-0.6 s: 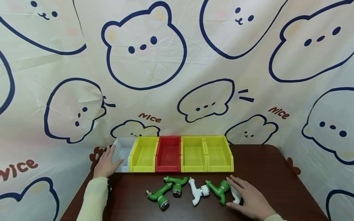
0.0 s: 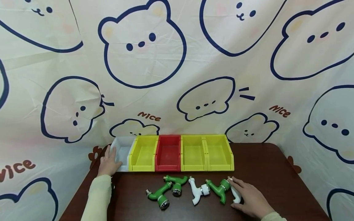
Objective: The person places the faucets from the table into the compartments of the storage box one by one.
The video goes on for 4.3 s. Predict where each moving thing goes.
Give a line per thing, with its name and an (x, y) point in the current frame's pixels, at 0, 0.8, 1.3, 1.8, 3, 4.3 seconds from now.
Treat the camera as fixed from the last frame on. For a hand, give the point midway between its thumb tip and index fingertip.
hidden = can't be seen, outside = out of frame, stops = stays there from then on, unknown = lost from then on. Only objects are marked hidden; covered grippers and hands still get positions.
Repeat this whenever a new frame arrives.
white plastic faucet: (236, 193) (236, 193) (238, 191) (234, 174) (218, 152) (214, 147)
right hand: (225, 193) (225, 193) (227, 191) (224, 174) (209, 152) (207, 147)

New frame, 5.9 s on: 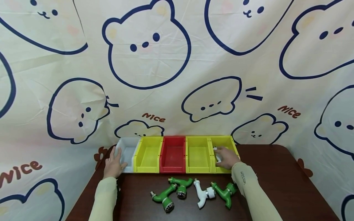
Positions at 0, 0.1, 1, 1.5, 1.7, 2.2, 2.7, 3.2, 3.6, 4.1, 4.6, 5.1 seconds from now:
right hand: (211, 158) (211, 158) (211, 159) (211, 159) (211, 159) (211, 159) (211, 157) (215, 161) (216, 178) (217, 199) stops

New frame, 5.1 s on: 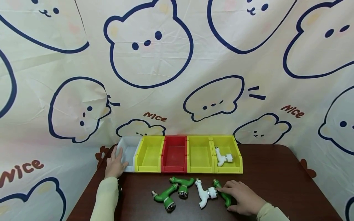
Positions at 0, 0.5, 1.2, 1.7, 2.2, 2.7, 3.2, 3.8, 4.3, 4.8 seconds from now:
green plastic faucet: (225, 194) (224, 186) (212, 164) (203, 151) (199, 146) (196, 148) (195, 151) (195, 153) stops
right hand: (218, 200) (217, 190) (205, 168) (196, 155) (191, 149) (188, 150) (187, 154) (187, 156) stops

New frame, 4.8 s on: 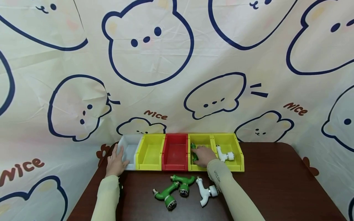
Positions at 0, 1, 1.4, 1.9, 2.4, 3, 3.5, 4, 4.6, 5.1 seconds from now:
white plastic faucet: (206, 192) (206, 192) (206, 192) (206, 192) (206, 192) (206, 192) (204, 192) (204, 192) (202, 184) (200, 178)
right hand: (188, 157) (189, 159) (189, 159) (189, 158) (189, 157) (198, 189) (199, 198) (199, 196) (198, 186) (196, 180)

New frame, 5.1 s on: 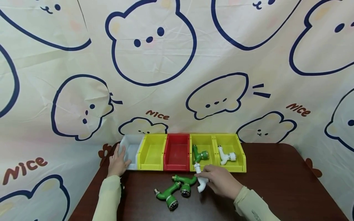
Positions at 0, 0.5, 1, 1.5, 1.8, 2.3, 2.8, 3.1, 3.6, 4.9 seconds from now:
white plastic faucet: (202, 179) (193, 169) (185, 159) (177, 152) (175, 149) (175, 149) (175, 151) (176, 153) (175, 154) (176, 156)
right hand: (197, 180) (189, 172) (179, 163) (172, 155) (170, 151) (171, 151) (171, 153) (171, 154) (171, 155) (172, 158)

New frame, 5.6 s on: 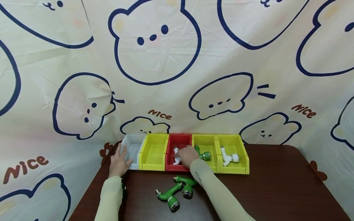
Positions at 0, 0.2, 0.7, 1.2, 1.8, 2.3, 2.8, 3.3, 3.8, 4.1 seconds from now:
left hand: (124, 153) (124, 153) (124, 153) (125, 153) (125, 153) (125, 153) (126, 151) (161, 153) (191, 191) (191, 193)
right hand: (174, 158) (174, 158) (174, 159) (178, 149) (230, 135) (236, 139) stops

